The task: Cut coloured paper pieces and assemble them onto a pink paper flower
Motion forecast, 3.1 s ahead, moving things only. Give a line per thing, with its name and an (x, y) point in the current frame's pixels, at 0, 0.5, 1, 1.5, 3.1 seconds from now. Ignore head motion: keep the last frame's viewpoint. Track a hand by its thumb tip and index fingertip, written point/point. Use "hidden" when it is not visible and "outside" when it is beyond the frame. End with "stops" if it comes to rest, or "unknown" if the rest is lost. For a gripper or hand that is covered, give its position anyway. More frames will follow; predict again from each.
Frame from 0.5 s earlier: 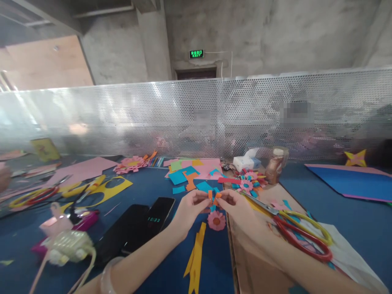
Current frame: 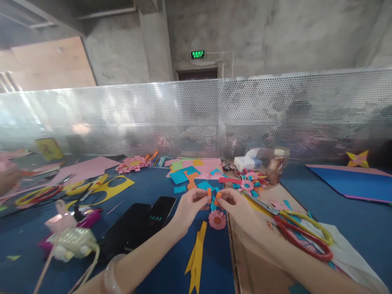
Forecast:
orange V-shaped paper ribbon: (214, 195) (216, 201) (201, 204) (195, 203) (164, 272)
left hand: (211, 196)/(208, 195) (198, 182)/(203, 185) (192, 186)/(195, 187) (192, 197)/(195, 199) (158, 242)/(163, 257)
right hand: (217, 198)/(217, 195) (217, 195)/(215, 196) (202, 186)/(211, 195) (205, 201)/(202, 203) (184, 260)/(173, 266)

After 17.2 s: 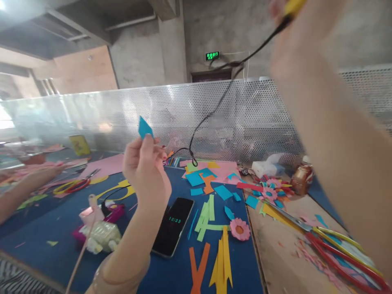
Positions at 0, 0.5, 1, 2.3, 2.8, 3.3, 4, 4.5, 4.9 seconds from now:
blue paper leaf: (145, 129) (209, 154) (218, 165) (256, 207) (256, 207) (255, 212) stops
small pink paper flower with orange centre: (239, 229) (239, 229) (239, 229) (253, 228) (250, 225) (249, 225) (251, 225) stops
left hand: (153, 137)/(151, 139) (208, 158)/(207, 160) (218, 170)/(218, 172) (247, 218)/(244, 216) (243, 217)/(245, 215) (241, 215)/(244, 209) stops

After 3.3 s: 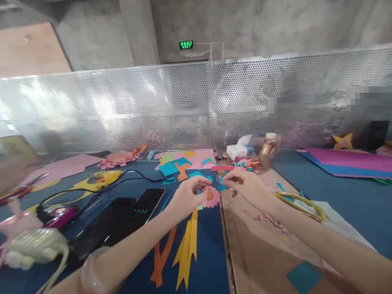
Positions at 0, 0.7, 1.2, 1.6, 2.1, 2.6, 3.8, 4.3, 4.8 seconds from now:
right hand: (223, 181)/(223, 184) (225, 180)/(224, 180) (226, 180)/(224, 182) (224, 180)/(223, 183) (224, 181)/(222, 182) (223, 182)/(221, 182) (224, 181)/(222, 182) (224, 176)/(219, 176) (223, 175)/(219, 179)

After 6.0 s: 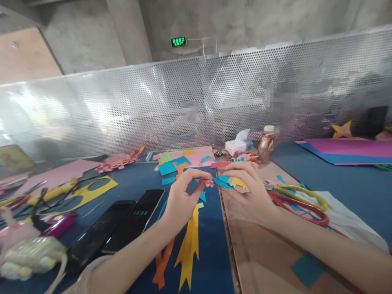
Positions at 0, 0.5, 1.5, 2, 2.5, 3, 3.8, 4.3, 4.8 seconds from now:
small pink paper flower with orange centre: (209, 182) (211, 186) (211, 189) (213, 192) (214, 191) stops
left hand: (205, 181)/(209, 178) (206, 183)/(213, 182) (207, 185)/(211, 178) (210, 188)/(214, 182) (213, 191)/(214, 179) (213, 191)/(213, 180) stops
right hand: (224, 186)/(224, 176) (225, 186)/(221, 182) (215, 183)/(216, 185) (216, 184)/(216, 188) (217, 183)/(217, 188) (218, 181)/(219, 186) (217, 180)/(217, 169) stops

